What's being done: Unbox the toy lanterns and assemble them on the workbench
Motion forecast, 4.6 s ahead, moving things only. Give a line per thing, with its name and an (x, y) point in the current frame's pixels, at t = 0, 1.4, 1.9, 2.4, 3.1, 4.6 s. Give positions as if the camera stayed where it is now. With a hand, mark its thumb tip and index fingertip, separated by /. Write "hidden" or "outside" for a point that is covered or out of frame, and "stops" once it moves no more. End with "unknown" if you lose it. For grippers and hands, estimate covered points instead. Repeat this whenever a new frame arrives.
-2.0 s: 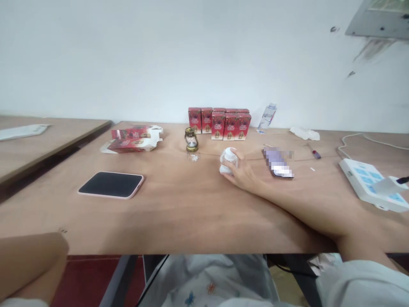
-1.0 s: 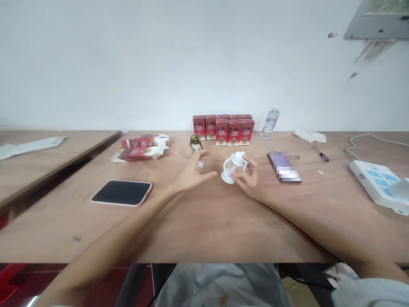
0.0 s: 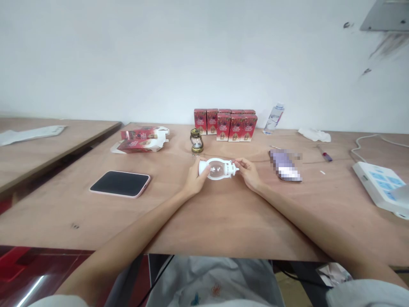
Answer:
white toy lantern: (217, 169) (196, 161) (199, 165) (189, 156) (196, 160) (199, 162)
left hand: (209, 166)/(207, 164) (203, 164)/(201, 155) (207, 165)/(207, 159) (195, 159)/(189, 149) (200, 165)/(196, 156) (203, 163)/(199, 158)
right hand: (234, 162)/(234, 164) (215, 158)/(213, 157) (207, 166)/(207, 168) (216, 156)/(217, 158) (218, 155)/(214, 154) (207, 166)/(207, 169)

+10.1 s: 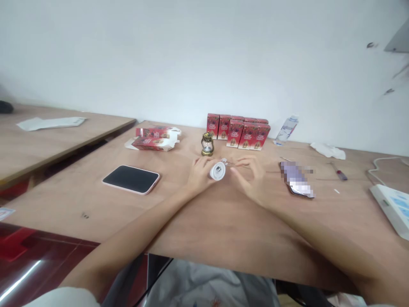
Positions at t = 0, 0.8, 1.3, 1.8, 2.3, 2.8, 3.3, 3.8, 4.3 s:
white toy lantern: (216, 171) (214, 171) (214, 171) (214, 171) (213, 168) (213, 167) (208, 164) stops
left hand: (219, 173)/(219, 162) (220, 173)/(217, 164) (221, 174)/(216, 166) (219, 172)/(216, 163) (220, 172)/(215, 163) (219, 170)/(214, 161) (217, 168)/(225, 166) (208, 163)/(211, 154) (209, 166)/(210, 155)
right hand: (230, 170)/(231, 168) (219, 173)/(218, 174) (220, 173)/(219, 174) (219, 171)/(219, 173) (222, 170)/(221, 171) (225, 166)/(227, 167) (219, 165)/(217, 172) (221, 161)/(226, 165) (227, 155)/(226, 156)

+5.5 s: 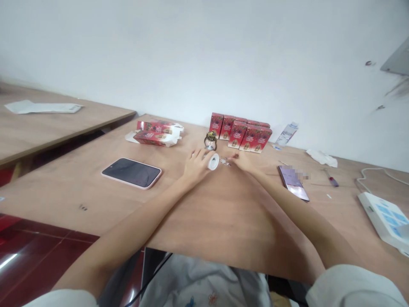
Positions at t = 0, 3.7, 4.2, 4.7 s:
white toy lantern: (211, 160) (229, 144) stops
red lantern box: (237, 135) (242, 134) (252, 129) (241, 158)
right hand: (228, 159)/(229, 162) (238, 141)/(242, 124) (257, 132)/(270, 125) (255, 162)/(242, 162)

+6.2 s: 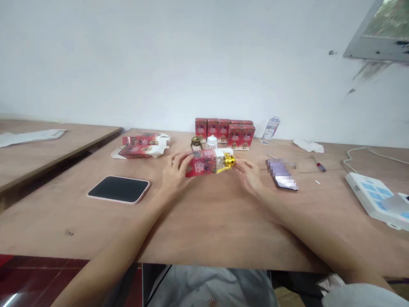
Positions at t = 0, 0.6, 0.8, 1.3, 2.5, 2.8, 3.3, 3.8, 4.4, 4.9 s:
red lantern box: (203, 163) (178, 154) (180, 156) (184, 158) (182, 158) (186, 159) (184, 156) (179, 154) (156, 146) (133, 137)
shiny gold toy lantern: (223, 163) (234, 155) stops
left hand: (199, 172)/(193, 156) (174, 151)/(182, 152) (177, 152)/(186, 154) (187, 159)/(189, 159) (175, 155)/(185, 159) (180, 156)/(191, 161) (183, 156)/(188, 161) (184, 156)/(186, 160) (160, 150)/(157, 150) (146, 140)/(118, 141)
right hand: (236, 162)/(235, 162) (238, 142)/(236, 143) (232, 143)/(232, 139) (205, 166)/(205, 166) (208, 176)/(204, 163) (207, 177)/(200, 176) (201, 182)/(196, 176) (205, 177)/(204, 160) (214, 172)/(216, 168) (213, 179)/(211, 172)

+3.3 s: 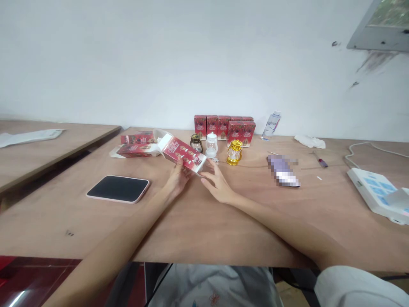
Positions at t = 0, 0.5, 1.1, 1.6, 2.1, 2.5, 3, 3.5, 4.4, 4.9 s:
red lantern box: (183, 154) (178, 152) (154, 145) (131, 135) (137, 155) (136, 144) stops
shiny gold toy lantern: (234, 153) (234, 153) (234, 153) (234, 153) (234, 152) (234, 152) (213, 168) (206, 165) (209, 170) (210, 171)
left hand: (182, 154)/(187, 159) (184, 154)/(185, 158) (159, 149)/(156, 149) (144, 138)/(115, 140) (142, 155)/(129, 153) (149, 136)/(139, 130) (215, 178)/(209, 165) (201, 165)/(198, 164) unknown
right hand: (202, 180)/(195, 174) (205, 175)/(204, 158) (214, 170)/(216, 165) (213, 176)/(211, 169) (229, 157)/(230, 144) (229, 158)/(233, 145) (225, 168)/(227, 159) (230, 162)/(224, 166) (222, 164)/(222, 168) (224, 163)/(222, 167)

